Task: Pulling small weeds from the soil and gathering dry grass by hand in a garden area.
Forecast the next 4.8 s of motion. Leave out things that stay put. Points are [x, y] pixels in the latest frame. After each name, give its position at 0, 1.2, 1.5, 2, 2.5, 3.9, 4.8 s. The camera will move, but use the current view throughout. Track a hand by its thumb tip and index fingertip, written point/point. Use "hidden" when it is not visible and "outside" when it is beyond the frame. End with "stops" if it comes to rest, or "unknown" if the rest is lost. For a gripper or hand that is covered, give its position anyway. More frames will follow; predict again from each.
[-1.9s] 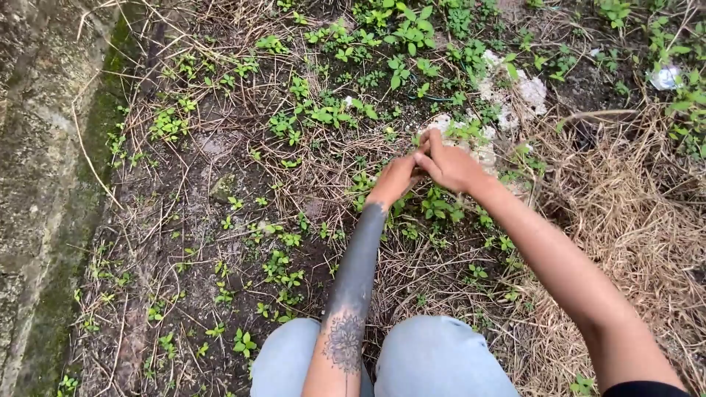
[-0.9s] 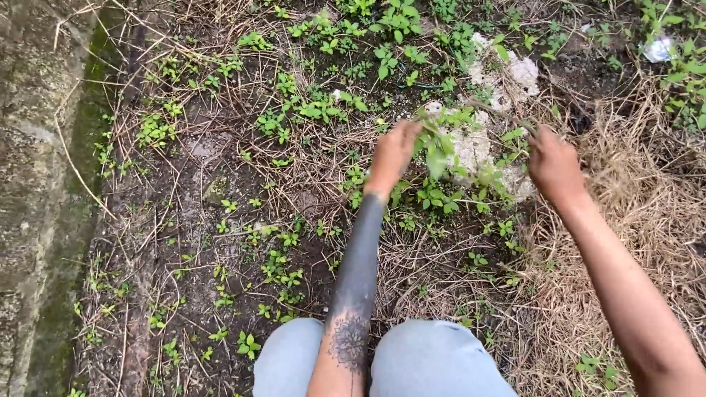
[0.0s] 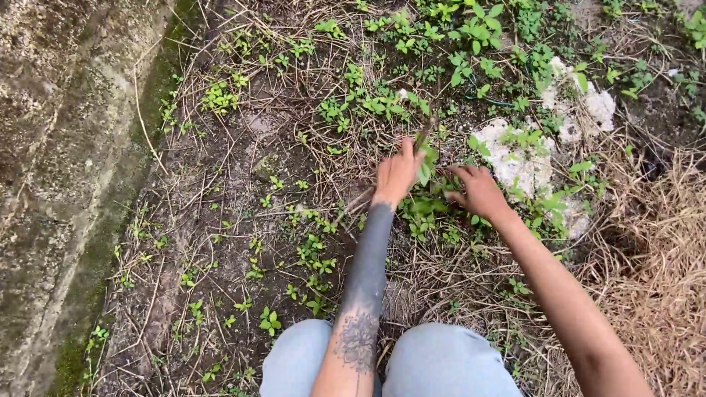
bunch of green weeds and twigs: [422, 160] [414, 188] [364, 174] [392, 200] [403, 192] [396, 192] [392, 185]
left hand: [422, 154]/[414, 150] [412, 200]/[410, 183] [349, 180]/[352, 171] [410, 247]/[403, 210] [391, 199]/[397, 191] [386, 200]/[388, 200] [377, 199]/[384, 190]
right hand: [444, 196]/[446, 167] [421, 184]/[422, 167] [438, 229]/[411, 210] [456, 170]/[451, 166] [494, 203]/[490, 195] [521, 204]/[513, 195] [462, 148]/[460, 142]

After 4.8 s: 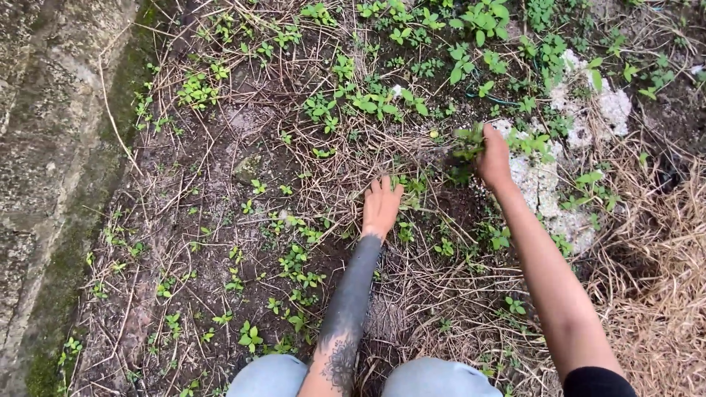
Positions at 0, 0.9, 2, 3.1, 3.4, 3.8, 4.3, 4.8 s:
bunch of green weeds and twigs: [404, 185] [397, 192] [604, 254] [696, 223] [629, 270] [636, 287] [647, 305] [640, 318]
bundle of dry grass: [662, 243] [662, 243] [662, 243] outside outside [694, 268] [705, 289] [666, 313]
left hand: [387, 200]/[394, 190] [373, 199]/[379, 189] [572, 249]/[583, 244] [654, 284]/[690, 216] [603, 275]/[614, 275] [603, 325]/[631, 288] [617, 289]/[688, 288] [614, 327]/[654, 311]
right hand: [480, 145]/[478, 139] [482, 245]/[504, 222] [678, 318]/outside [678, 263]/outside [686, 335]/[684, 307] [666, 272]/outside [632, 319]/[627, 318] outside/[654, 342]

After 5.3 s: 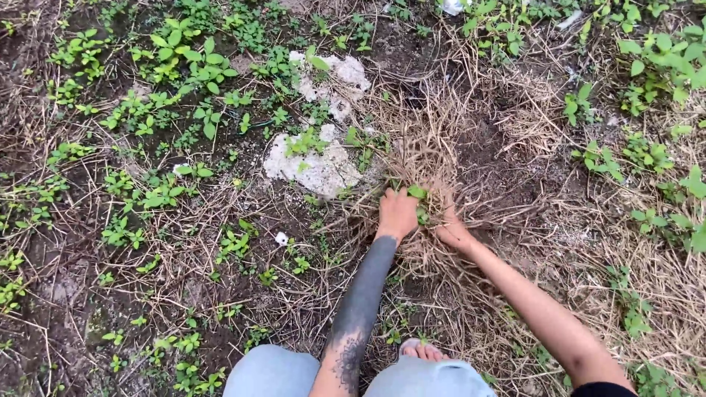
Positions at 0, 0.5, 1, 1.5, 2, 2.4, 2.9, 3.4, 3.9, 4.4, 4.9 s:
bunch of green weeds and twigs: [418, 201] [418, 199] [420, 188] [417, 188] [275, 87] outside hidden hidden hidden outside outside
bundle of dry grass: [430, 204] [431, 184] [426, 184] [421, 185] [293, 84] outside hidden hidden hidden outside outside
left hand: [408, 209]/[412, 209] [419, 208]/[419, 198] [416, 197]/[410, 150] [404, 215]/[418, 177] [261, 123]/[274, 69] outside unknown
right hand: [437, 223]/[437, 192] [410, 138]/[426, 100] [417, 208]/[425, 180] [441, 195]/[430, 186] [319, 68]/[294, 66] outside outside unknown

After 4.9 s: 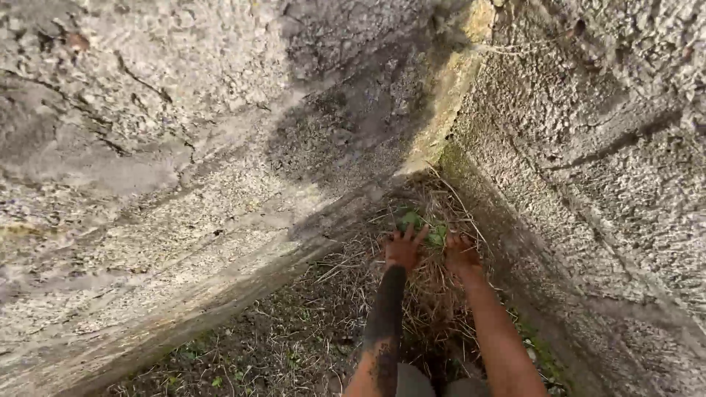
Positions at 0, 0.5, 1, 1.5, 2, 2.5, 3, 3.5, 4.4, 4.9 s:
bunch of green weeds and twigs: [428, 229] [425, 256] hidden hidden hidden hidden hidden hidden hidden hidden
bundle of dry grass: [432, 243] [437, 287] hidden hidden hidden hidden hidden hidden hidden hidden
left hand: [422, 257]/[429, 223] [404, 321]/[426, 289] outside unknown
right hand: [449, 254]/[446, 233] [453, 316]/[445, 277] outside unknown

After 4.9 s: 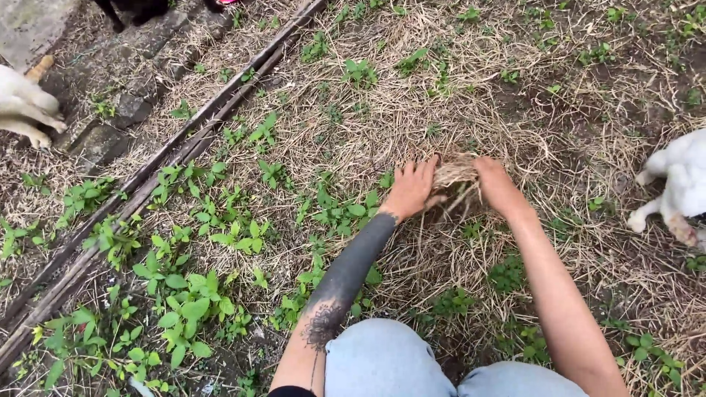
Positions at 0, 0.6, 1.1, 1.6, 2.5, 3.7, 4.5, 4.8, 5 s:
bundle of dry grass: [455, 179] [480, 253] [502, 254] [496, 265] [522, 217] [441, 127] [349, 158] [316, 193] [333, 219]
left hand: [440, 197]/[436, 156] [461, 273]/[504, 226] [437, 316]/[480, 293] [456, 269]/[465, 272] [486, 217]/[505, 183] [382, 161]/[389, 145] [338, 164]/[340, 149] [319, 205]/[310, 189] [338, 243]/[320, 226]
right hand: [468, 165]/[468, 160] [497, 267]/[490, 246] [515, 277]/[513, 240] [516, 268]/[506, 260] [552, 219]/[546, 211] [477, 126]/[476, 111] [345, 138]/[352, 131] [327, 222]/[322, 190] [358, 231]/[329, 212]

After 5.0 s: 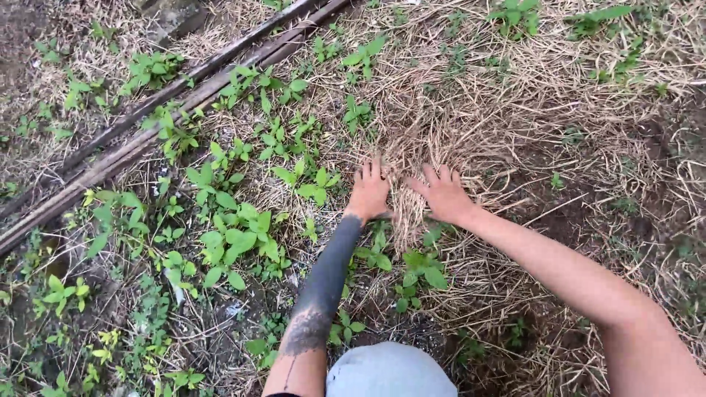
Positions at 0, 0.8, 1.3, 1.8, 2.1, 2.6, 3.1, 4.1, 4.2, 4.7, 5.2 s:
bundle of dry grass: [406, 187] [356, 209] [370, 184] [419, 149] [450, 169] [450, 176] [451, 187] [511, 155] [515, 154] [562, 151] [578, 173]
leafy green weed clump: [245, 234] [245, 234] [245, 234] [245, 234] [266, 197] [213, 183] [336, 155] [368, 83] [390, 85] [446, 171] [426, 156]
left hand: [399, 214]/[386, 186] [353, 274]/[336, 242] [335, 214]/[352, 202] [287, 234]/[242, 190] [286, 214]/[282, 206] [237, 193]/[246, 196] [326, 164]/[334, 182] [403, 117]/[399, 108] [438, 132]/[405, 100] [454, 251]/[455, 190] [423, 176]/[429, 171]
right hand: [430, 213]/[405, 180] [386, 278]/[347, 229] [377, 202]/[350, 209] [432, 143]/[430, 146] [476, 182]/[461, 176] [456, 175]/[460, 167] [490, 196]/[458, 186] [526, 152]/[531, 147] [547, 161]/[526, 153] [599, 157]/[579, 154] [603, 163]/[615, 156]

